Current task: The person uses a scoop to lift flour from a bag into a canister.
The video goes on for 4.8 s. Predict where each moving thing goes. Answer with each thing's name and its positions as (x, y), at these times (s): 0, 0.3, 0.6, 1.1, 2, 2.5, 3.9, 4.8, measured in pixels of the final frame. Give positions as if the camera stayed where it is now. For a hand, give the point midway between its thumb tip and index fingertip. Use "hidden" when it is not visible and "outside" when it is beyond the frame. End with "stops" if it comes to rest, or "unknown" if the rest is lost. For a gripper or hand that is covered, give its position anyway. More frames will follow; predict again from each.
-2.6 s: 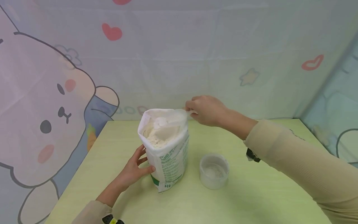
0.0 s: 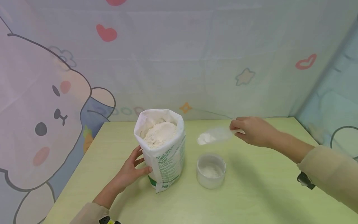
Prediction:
translucent plastic scoop: (217, 135) (220, 142) (221, 145) (220, 147) (216, 149) (216, 150) (215, 135) (209, 109)
right hand: (230, 133) (231, 136) (232, 137) (229, 134) (224, 134) (224, 134) (228, 131) (224, 106)

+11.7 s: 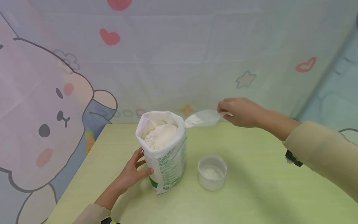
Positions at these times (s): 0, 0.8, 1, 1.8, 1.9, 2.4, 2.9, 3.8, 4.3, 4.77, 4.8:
translucent plastic scoop: (205, 118) (217, 136) (220, 141) (220, 149) (219, 149) (217, 151) (216, 154) (217, 150) (218, 148) (216, 140) (216, 139)
right hand: (220, 116) (230, 131) (231, 134) (228, 133) (228, 133) (223, 134) (220, 137) (228, 134) (229, 139) (229, 134) (229, 133)

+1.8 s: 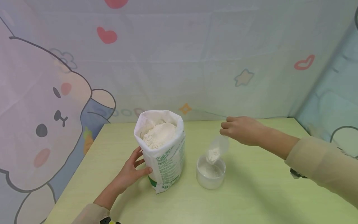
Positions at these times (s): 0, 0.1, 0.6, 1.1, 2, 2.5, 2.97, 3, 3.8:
translucent plastic scoop: (218, 147) (218, 148) (216, 150) (215, 152) (216, 149) (217, 147) (215, 138) (214, 138) (207, 113)
right hand: (226, 132) (227, 131) (222, 132) (219, 135) (227, 133) (228, 138) (227, 133) (227, 132) (222, 111)

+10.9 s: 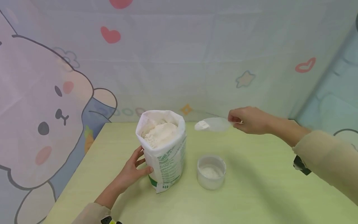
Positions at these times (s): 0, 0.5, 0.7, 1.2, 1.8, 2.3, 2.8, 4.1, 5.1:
translucent plastic scoop: (214, 124) (219, 141) (221, 144) (222, 148) (219, 150) (217, 151) (216, 152) (220, 148) (213, 123)
right hand: (228, 125) (232, 138) (234, 139) (234, 137) (228, 134) (223, 134) (222, 135) (232, 140) (226, 120)

